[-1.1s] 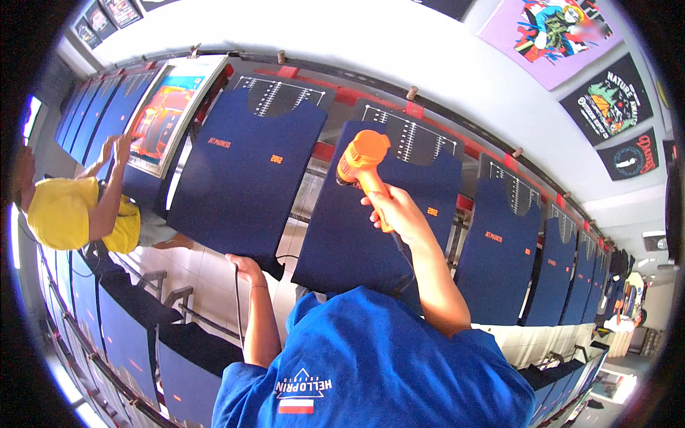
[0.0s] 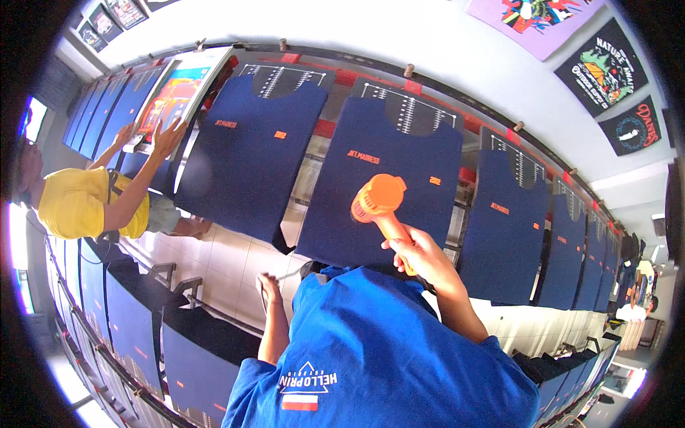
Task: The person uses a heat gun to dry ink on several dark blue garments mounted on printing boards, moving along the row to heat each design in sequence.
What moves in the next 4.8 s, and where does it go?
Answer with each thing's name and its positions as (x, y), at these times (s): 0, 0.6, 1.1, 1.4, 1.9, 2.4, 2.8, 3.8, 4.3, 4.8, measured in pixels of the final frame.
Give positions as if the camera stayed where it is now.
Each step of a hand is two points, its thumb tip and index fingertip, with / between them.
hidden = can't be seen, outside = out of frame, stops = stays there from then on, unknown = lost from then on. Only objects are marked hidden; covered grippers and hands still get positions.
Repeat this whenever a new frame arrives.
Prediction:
orange heat gun: (381, 205) (485, 205) (470, 219) (426, 219) (276, 220) (218, 152) (193, 102) (204, 94) stops
black power cord: (280, 277) (303, 293) (344, 287) (318, 308) (255, 321) (197, 314) stops
left hand: (259, 265)/(266, 263) (289, 281)/(296, 284) (340, 281)/(341, 283) (304, 310)/(308, 309) (244, 326)/(248, 326) (193, 329)/(187, 331) (182, 316)/(176, 317) (175, 322)/(181, 330) stops
right hand: (389, 242)/(384, 229) (483, 241)/(476, 230) (473, 262)/(454, 240) (440, 269)/(413, 242) (296, 260)/(290, 244) (221, 198)/(228, 184) (199, 128)/(209, 133) (204, 117)/(212, 125) stops

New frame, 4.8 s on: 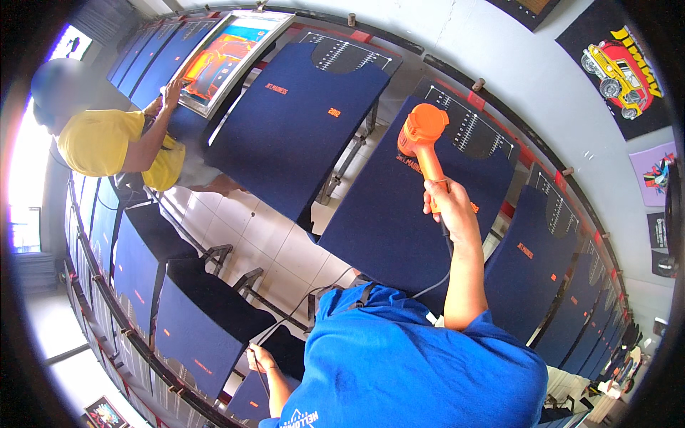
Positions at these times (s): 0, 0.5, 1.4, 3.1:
orange heat gun: (424, 135) (430, 140) (440, 151) (426, 252)
right hand: (429, 180)/(426, 188) (437, 184)/(433, 192) (447, 196)/(443, 203) (388, 306)/(408, 270)

